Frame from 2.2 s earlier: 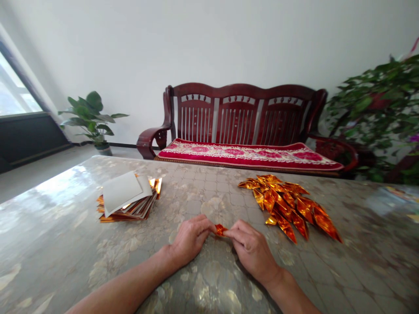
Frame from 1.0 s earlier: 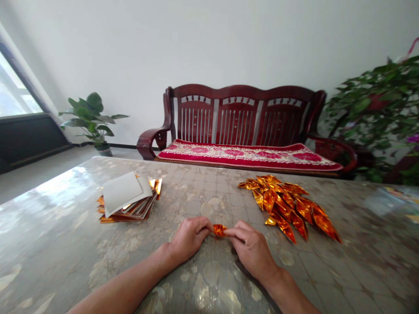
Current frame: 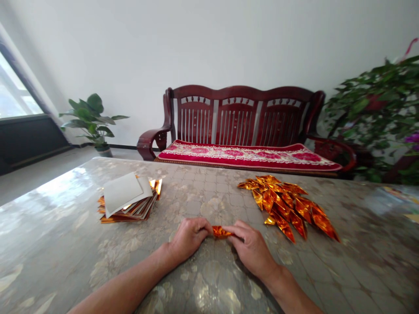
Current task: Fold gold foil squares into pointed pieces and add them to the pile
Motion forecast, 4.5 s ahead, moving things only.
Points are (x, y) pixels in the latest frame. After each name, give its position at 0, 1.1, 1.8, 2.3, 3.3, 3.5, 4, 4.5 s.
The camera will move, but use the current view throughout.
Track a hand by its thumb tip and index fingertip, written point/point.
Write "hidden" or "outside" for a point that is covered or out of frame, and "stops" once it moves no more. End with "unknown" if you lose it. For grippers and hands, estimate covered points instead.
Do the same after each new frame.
left hand: (208, 230)/(213, 235) (207, 229)/(211, 231) (211, 231)/(209, 229) (213, 231)/(212, 229) (216, 233)/(216, 233) stops
right hand: (232, 236)/(219, 229) (231, 234)/(221, 235) (230, 235)/(225, 226) (229, 234)/(223, 225) (227, 232)/(222, 233) (226, 232)/(221, 233) (225, 235)/(220, 239) (224, 234)/(220, 237)

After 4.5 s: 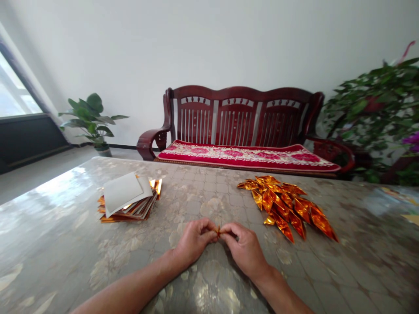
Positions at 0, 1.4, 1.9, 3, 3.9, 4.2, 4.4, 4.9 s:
folded gold foil piece: (218, 232) (216, 229) (218, 229) (218, 227) (216, 220) stops
left hand: (215, 234)/(217, 235) (207, 228)/(214, 234) (207, 228)/(214, 234) (205, 227)/(214, 228) (203, 224)/(209, 211) (203, 221)/(210, 214) (205, 222)/(210, 217) (203, 223)/(208, 223)
right hand: (224, 233)/(220, 237) (230, 235)/(219, 232) (234, 235)/(224, 237) (233, 232)/(222, 233) (230, 230)/(222, 227) (234, 230)/(219, 223) (231, 229)/(219, 225) (234, 232)/(221, 228)

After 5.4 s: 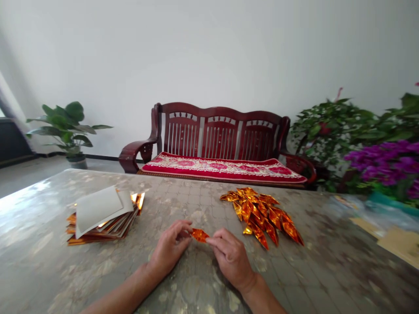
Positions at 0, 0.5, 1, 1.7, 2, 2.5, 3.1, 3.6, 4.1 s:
folded gold foil piece: (200, 235) (246, 213) (280, 206) (287, 207) (282, 201) (272, 195) (269, 197) (268, 198) (272, 200)
left hand: (188, 239)/(192, 235) (186, 236)/(190, 230) (188, 237)/(192, 237) (190, 239)/(193, 243) (191, 239)/(193, 244) (190, 239)/(193, 245) (190, 240)/(192, 247) (190, 241)/(192, 247) (183, 236)/(190, 226)
right hand: (215, 242)/(206, 242) (250, 219)/(245, 214) (291, 217)/(287, 211) (298, 219)/(294, 214) (292, 211)/(288, 207) (279, 201)/(275, 199) (277, 203)/(272, 201) (277, 203)/(273, 200) (217, 243)/(206, 237)

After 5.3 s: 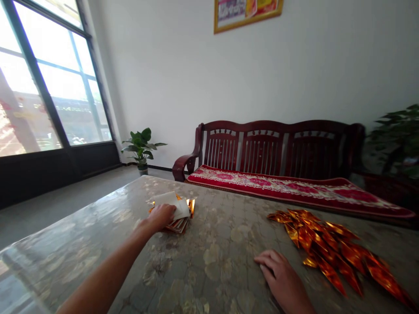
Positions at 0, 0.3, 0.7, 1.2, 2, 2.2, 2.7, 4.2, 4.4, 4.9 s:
bunch of white-backed foil sheets: (173, 205) (173, 206) (172, 205) (172, 205) (223, 235) (230, 240) (232, 241) (238, 249) (239, 250) (237, 243)
left hand: (171, 216)/(174, 215) (166, 221)/(175, 213) (158, 221)/(172, 211) (164, 222)/(172, 211) (220, 251)/(223, 247) (228, 269)/(230, 252) (222, 252)/(224, 230) (223, 275)/(229, 244) (221, 276)/(231, 253) (218, 246)/(223, 249)
right hand: (262, 264)/(253, 263) (263, 263)/(253, 263) (262, 264)/(253, 263) (263, 264)/(253, 264) (260, 266)/(251, 251) (255, 270)/(247, 249) (247, 264)/(240, 247) (281, 243)/(283, 247) stops

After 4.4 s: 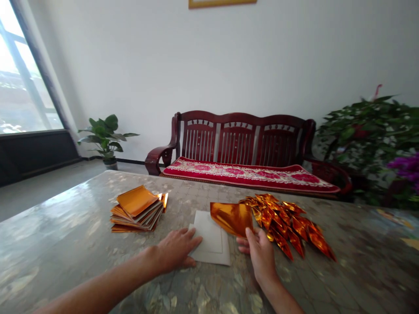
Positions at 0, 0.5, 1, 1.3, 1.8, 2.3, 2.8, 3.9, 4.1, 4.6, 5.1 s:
bunch of white-backed foil sheets: (209, 237) (209, 231) (151, 180) (141, 197) (139, 202) (141, 205) stops
white-backed gold foil square: (232, 218) (234, 218) (235, 216) (223, 219) (226, 226) (232, 247) (236, 252) (223, 231) stops
left hand: (192, 265)/(202, 241) (189, 236)/(195, 239) (132, 188)/(143, 175) (124, 209)/(131, 207) (159, 225)/(166, 200) (214, 268)/(221, 223) (226, 252)/(227, 234) (217, 252)/(219, 249) (216, 244)/(217, 250) (212, 242)/(210, 248) (211, 242)/(205, 249)
right hand: (246, 226)/(248, 229) (249, 226)/(251, 229) (248, 227)/(248, 229) (240, 233)/(240, 230) (243, 234)/(243, 231) (243, 236)/(243, 235) (243, 234)/(241, 231) (231, 247)/(224, 246) (233, 248)/(227, 243) (234, 243)/(232, 248) (238, 247)/(237, 250)

